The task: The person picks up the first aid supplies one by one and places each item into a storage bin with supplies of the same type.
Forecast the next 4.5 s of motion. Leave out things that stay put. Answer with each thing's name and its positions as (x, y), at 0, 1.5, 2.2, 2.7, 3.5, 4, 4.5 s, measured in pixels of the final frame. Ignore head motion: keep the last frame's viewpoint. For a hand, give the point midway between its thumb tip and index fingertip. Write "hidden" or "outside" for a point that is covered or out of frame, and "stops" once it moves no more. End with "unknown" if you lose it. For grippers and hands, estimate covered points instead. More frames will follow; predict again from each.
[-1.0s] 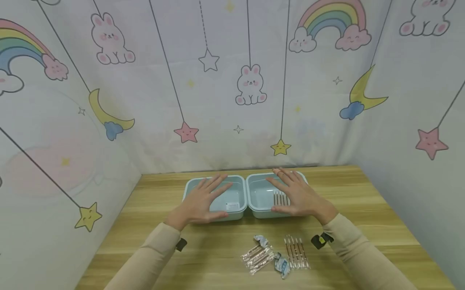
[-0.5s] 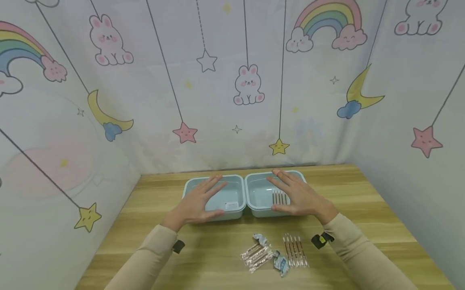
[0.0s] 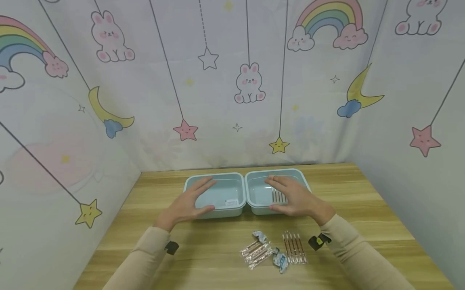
left hand: (212, 193) (184, 196) (183, 202) stops
right hand: (263, 193) (256, 211) (252, 223) (252, 228) (254, 235) (256, 234) (257, 232)

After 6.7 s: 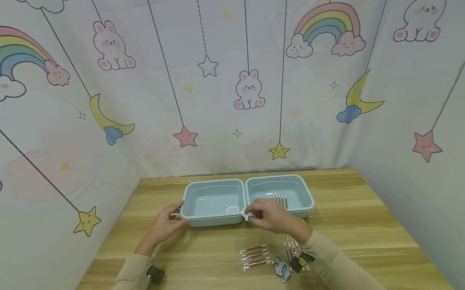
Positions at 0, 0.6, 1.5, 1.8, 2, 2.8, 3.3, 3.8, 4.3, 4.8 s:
small blue-and-white packet: (248, 216) (244, 206) (239, 196) (238, 194) (238, 193) (229, 210) stops
right hand: (242, 216) (239, 207) (233, 198) (233, 195) (233, 194) (234, 194) (237, 194) (241, 196) (246, 198) (250, 202)

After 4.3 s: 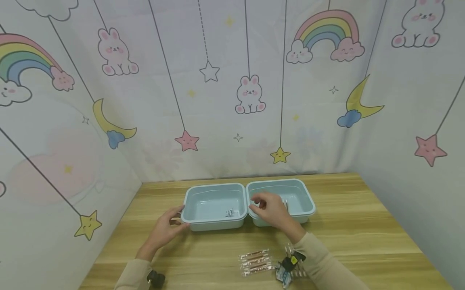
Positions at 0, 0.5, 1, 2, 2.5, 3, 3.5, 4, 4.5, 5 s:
right hand: (247, 202) (251, 206) (256, 211) (263, 221) (264, 223) (265, 230) (266, 235) (266, 238) (268, 245) (269, 254)

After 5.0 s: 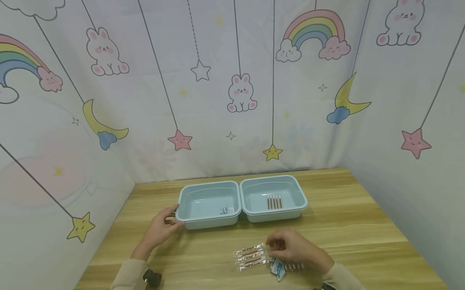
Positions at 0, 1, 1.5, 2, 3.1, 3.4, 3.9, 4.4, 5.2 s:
small blue-and-white packet: (273, 263) (276, 265) (276, 266) (274, 256) (270, 248) (267, 244) (263, 238) (259, 231) (251, 225)
right hand: (263, 248) (269, 263) (270, 262) (269, 252) (267, 244) (264, 240) (259, 233) (257, 229) (248, 224)

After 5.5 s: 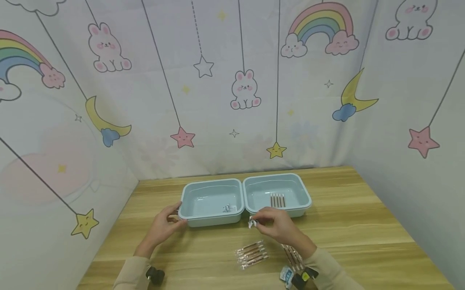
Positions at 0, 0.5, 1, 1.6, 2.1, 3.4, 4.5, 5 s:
small blue-and-white packet: (252, 222) (247, 216) (242, 211) (238, 208) (236, 206) (233, 199) stops
right hand: (249, 221) (244, 215) (240, 209) (236, 206) (233, 205) (230, 198) stops

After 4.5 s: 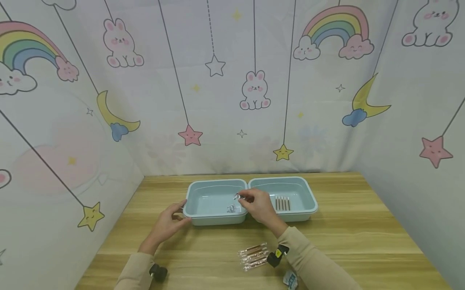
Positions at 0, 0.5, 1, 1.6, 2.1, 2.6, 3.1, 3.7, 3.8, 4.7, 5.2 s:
small blue-and-white packet: (237, 197) (236, 198) (235, 197) (236, 208) stops
right hand: (234, 196) (234, 197) (234, 197) (234, 198) (237, 197) (246, 203) (255, 208) (266, 214) (267, 216) (272, 221) (274, 225)

